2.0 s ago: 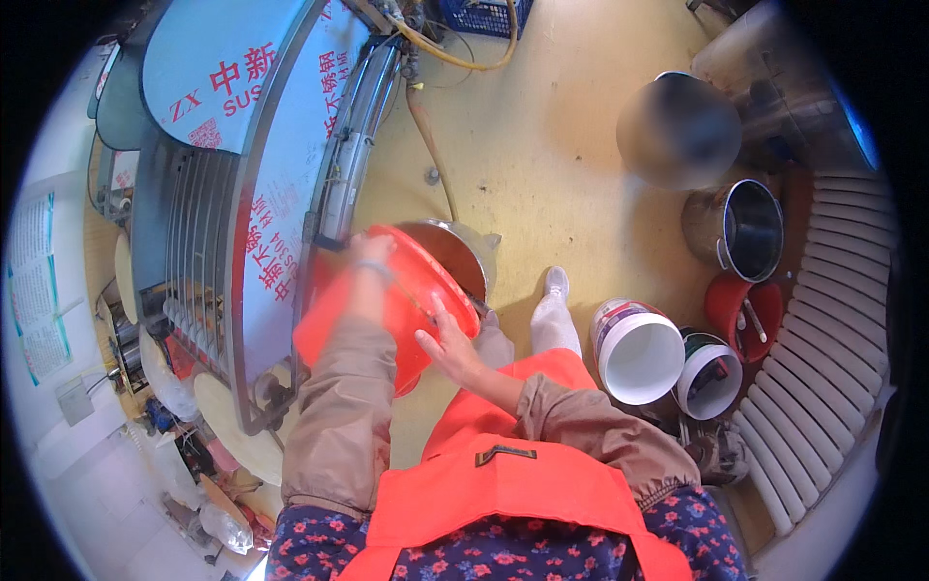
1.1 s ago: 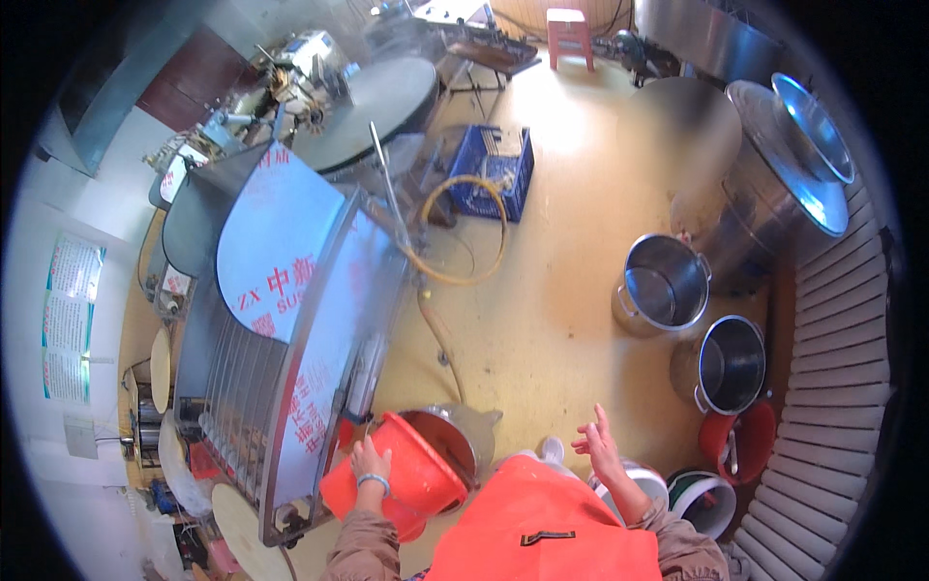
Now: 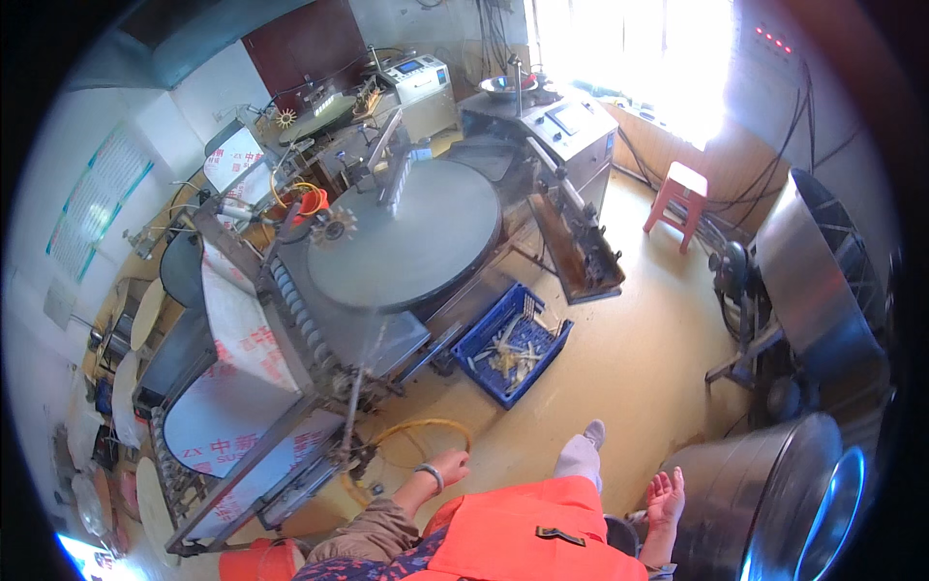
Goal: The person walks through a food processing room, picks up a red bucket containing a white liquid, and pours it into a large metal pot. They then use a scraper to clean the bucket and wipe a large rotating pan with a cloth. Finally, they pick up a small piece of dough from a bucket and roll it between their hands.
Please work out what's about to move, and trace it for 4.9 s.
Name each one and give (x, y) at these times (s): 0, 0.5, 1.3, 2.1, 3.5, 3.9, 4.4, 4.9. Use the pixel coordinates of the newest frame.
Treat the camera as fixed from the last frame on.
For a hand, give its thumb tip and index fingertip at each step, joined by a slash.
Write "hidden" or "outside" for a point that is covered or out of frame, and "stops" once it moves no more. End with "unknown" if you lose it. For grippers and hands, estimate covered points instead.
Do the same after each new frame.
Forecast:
metal scraper with wooden handle: hidden (544, 96) (544, 96) (542, 102) (567, 98) (562, 96) (555, 99) (570, 106)
left hand: (468, 471)/(466, 461) (622, 349)/(616, 342) (620, 177)/(615, 178) (541, 109)/(539, 116) (590, 131)/(587, 129) (586, 129)/(582, 126) (580, 132)/(576, 129) (588, 142)/(587, 136)
right hand: (679, 472)/(678, 465) (704, 295)/(693, 293) (679, 155)/(663, 160) (585, 89)/(572, 95) (574, 81)/(546, 101) (591, 112)/(550, 102) (571, 118)/(551, 101) (544, 92)/(565, 102)

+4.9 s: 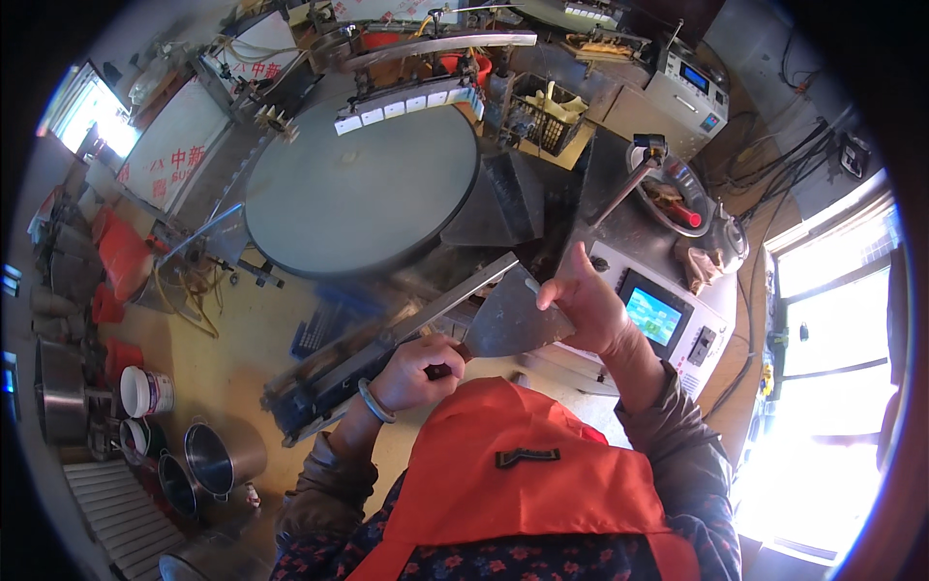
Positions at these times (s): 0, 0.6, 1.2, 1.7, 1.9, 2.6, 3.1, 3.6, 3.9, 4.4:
metal scraper with wooden handle: (501, 322) (493, 338) (462, 323) (430, 266) (399, 238) (314, 302) (321, 313) (497, 264) (574, 297) (580, 309)
large thin round pancake: (361, 189) (361, 189) (361, 189) (361, 189) (361, 189) (357, 189) (354, 180) (366, 166) stops
left hand: (453, 380)/(454, 377) (441, 384)/(444, 384) (439, 386)/(434, 383) (426, 324)/(422, 321) (403, 298)/(398, 294) (343, 356)/(333, 351) (351, 368)/(341, 364) (507, 331)/(496, 322) (413, 266)/(405, 250) (367, 256)/(356, 250)
right hand: (584, 244)/(546, 303) (547, 246)/(553, 316) (671, 278)/(682, 262) (691, 267)/(693, 262) (591, 255)/(581, 244) (462, 243)/(467, 240) (448, 235)/(446, 228) (496, 297)/(485, 305) (583, 319)/(576, 330) (578, 344)/(581, 341)

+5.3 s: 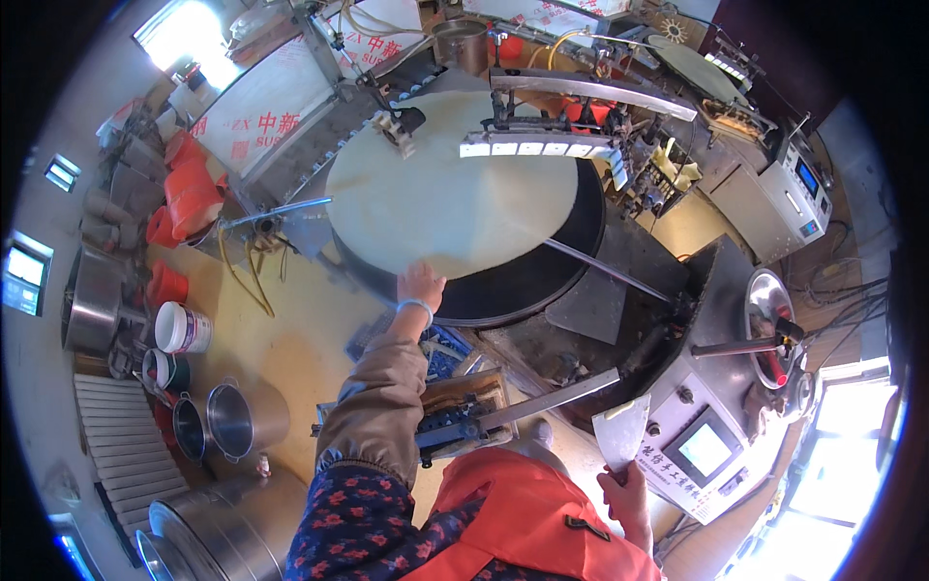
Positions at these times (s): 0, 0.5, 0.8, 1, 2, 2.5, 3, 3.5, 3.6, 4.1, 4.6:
metal scraper with wooden handle: (620, 439) (623, 438) (623, 423) (623, 416) (725, 389) (729, 379) (737, 399) stops
cloth oil mop with red handle: (774, 359) (774, 359) (774, 359) (774, 359) (774, 359) (774, 359) (756, 333) (799, 383) (777, 419) (547, 349) (585, 327)
large thin round pancake: (450, 186) (404, 141) (404, 141) (404, 141) (404, 141) hidden hidden hidden hidden hidden hidden
left hand: (440, 279)/(426, 265) (464, 299)/(456, 287) (517, 405)/(519, 388) (568, 468)/(574, 455) (595, 477)/(595, 463) (580, 484)/(577, 470) (575, 481)/(571, 468) (538, 480)/(532, 469) (530, 477)/(525, 464) (506, 465)/(503, 452) (497, 463)/(496, 447)
right hand: (603, 476)/(610, 470) (603, 475)/(612, 473) (605, 465)/(617, 467) (609, 458)/(625, 451) (718, 420)/(729, 402) (727, 394)/(736, 381) (758, 354)/(759, 354) (780, 428)/(791, 407) (755, 462)/(770, 441) (585, 391)/(584, 357) (612, 375)/(617, 341)

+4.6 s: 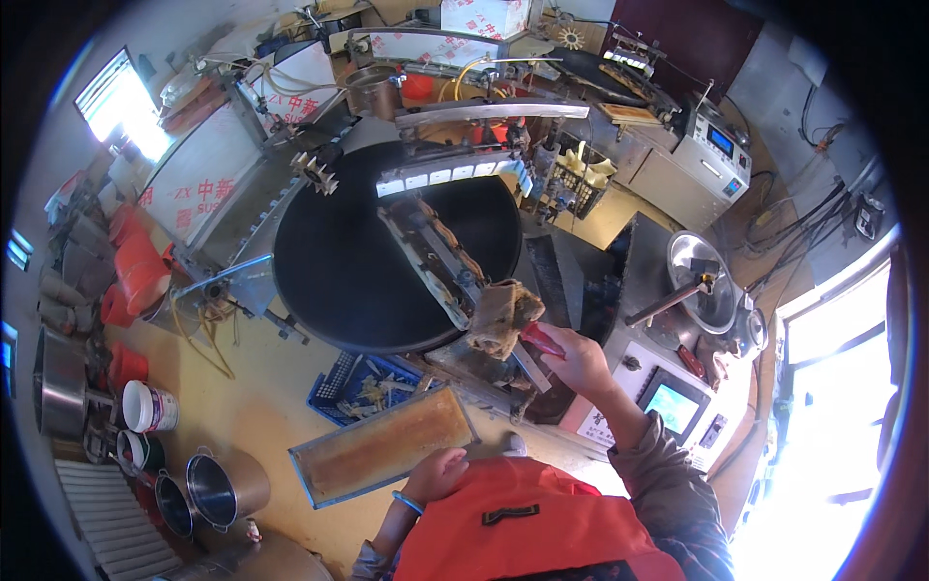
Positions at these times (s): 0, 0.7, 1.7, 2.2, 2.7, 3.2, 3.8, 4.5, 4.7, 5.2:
cloth oil mop with red handle: (511, 321) (540, 285) (429, 217) (463, 260) (447, 325) (382, 339) (318, 361) (721, 318) (694, 289) (714, 313)
left hand: (465, 467)/(462, 453) (478, 464)/(477, 451) (299, 531)/(287, 526) (277, 531)/(265, 525) (274, 500)/(265, 492) (270, 493)/(260, 485) (298, 513)/(286, 505) (562, 490)/(557, 478) (565, 515)/(560, 505) (526, 547)/(517, 541)
right hand: (547, 357)/(543, 326) (565, 312)/(562, 287) (429, 228)/(429, 228) (476, 254)/(479, 259) (467, 321)/(468, 322) (378, 349)/(378, 348) (351, 371)/(341, 363) (735, 357)/(736, 338) (708, 301)/(703, 291) (715, 353)/(712, 339)

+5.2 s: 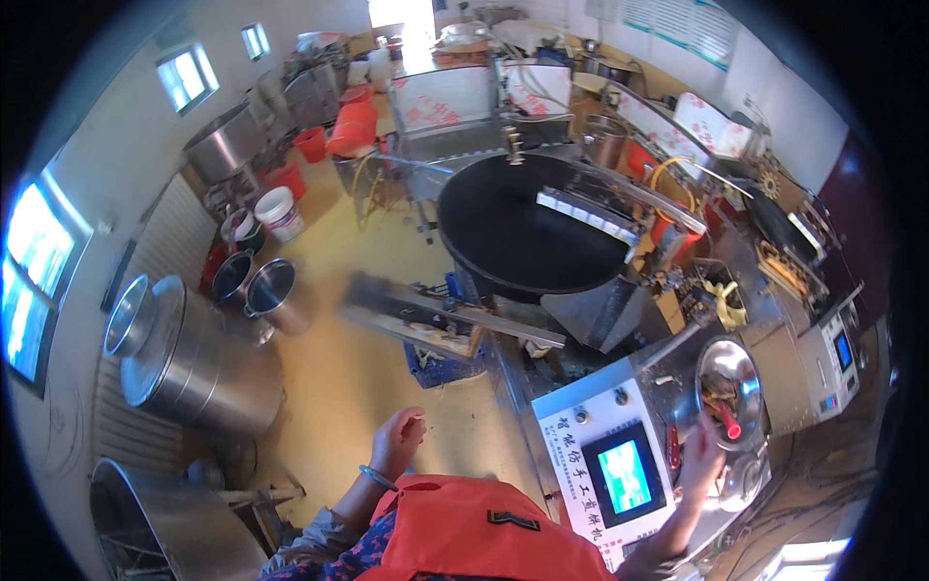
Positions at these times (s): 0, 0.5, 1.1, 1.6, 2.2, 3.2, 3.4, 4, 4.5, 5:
white plastic dough scraper: hidden hidden hidden hidden hidden (386, 166) (386, 166) (386, 166) (392, 165) (374, 144)
left hand: (421, 425)/(421, 416) (323, 404)/(321, 394) (277, 363)/(279, 359) (245, 312)/(246, 315) (272, 213)/(274, 216) (293, 157)/(293, 160) (299, 152)/(299, 154) (316, 156)/(318, 158) (321, 155)/(323, 156) (320, 147)/(322, 148)
right hand: (694, 431)/(700, 418) (443, 396)/(447, 376) (311, 295)/(314, 283) (297, 232)/(304, 221) (310, 164)/(318, 163) (317, 120)/(321, 121) (324, 123)/(325, 126) (382, 162)/(382, 163) (390, 166)/(390, 168) (371, 147)/(371, 147)

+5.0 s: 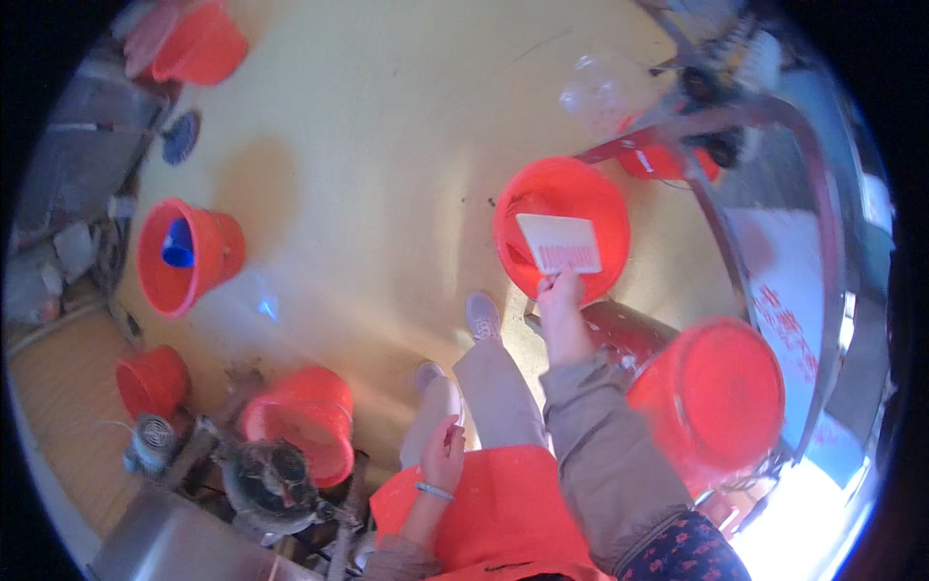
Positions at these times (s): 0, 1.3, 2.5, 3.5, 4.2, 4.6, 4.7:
red plastic batter bucket: (711, 404) (698, 416) (683, 374) (688, 376) (687, 364) (683, 350) (681, 349)
white plastic dough scraper: (560, 244) (674, 519) hidden (670, 410) (754, 393) (654, 385) (658, 382)
left hand: (457, 434)/(455, 421) (701, 455)/(716, 436) (763, 487)/(773, 458) (770, 476)/(782, 451) (773, 480)/(783, 449) (779, 485)/(794, 449) (780, 483)/(795, 446)
right hand: (562, 264)/(559, 263) (665, 532)/(664, 528) (749, 457)/(750, 449) (645, 439)/(645, 430) (740, 405)/(731, 395) (681, 376)/(677, 359) (679, 376)/(675, 359)

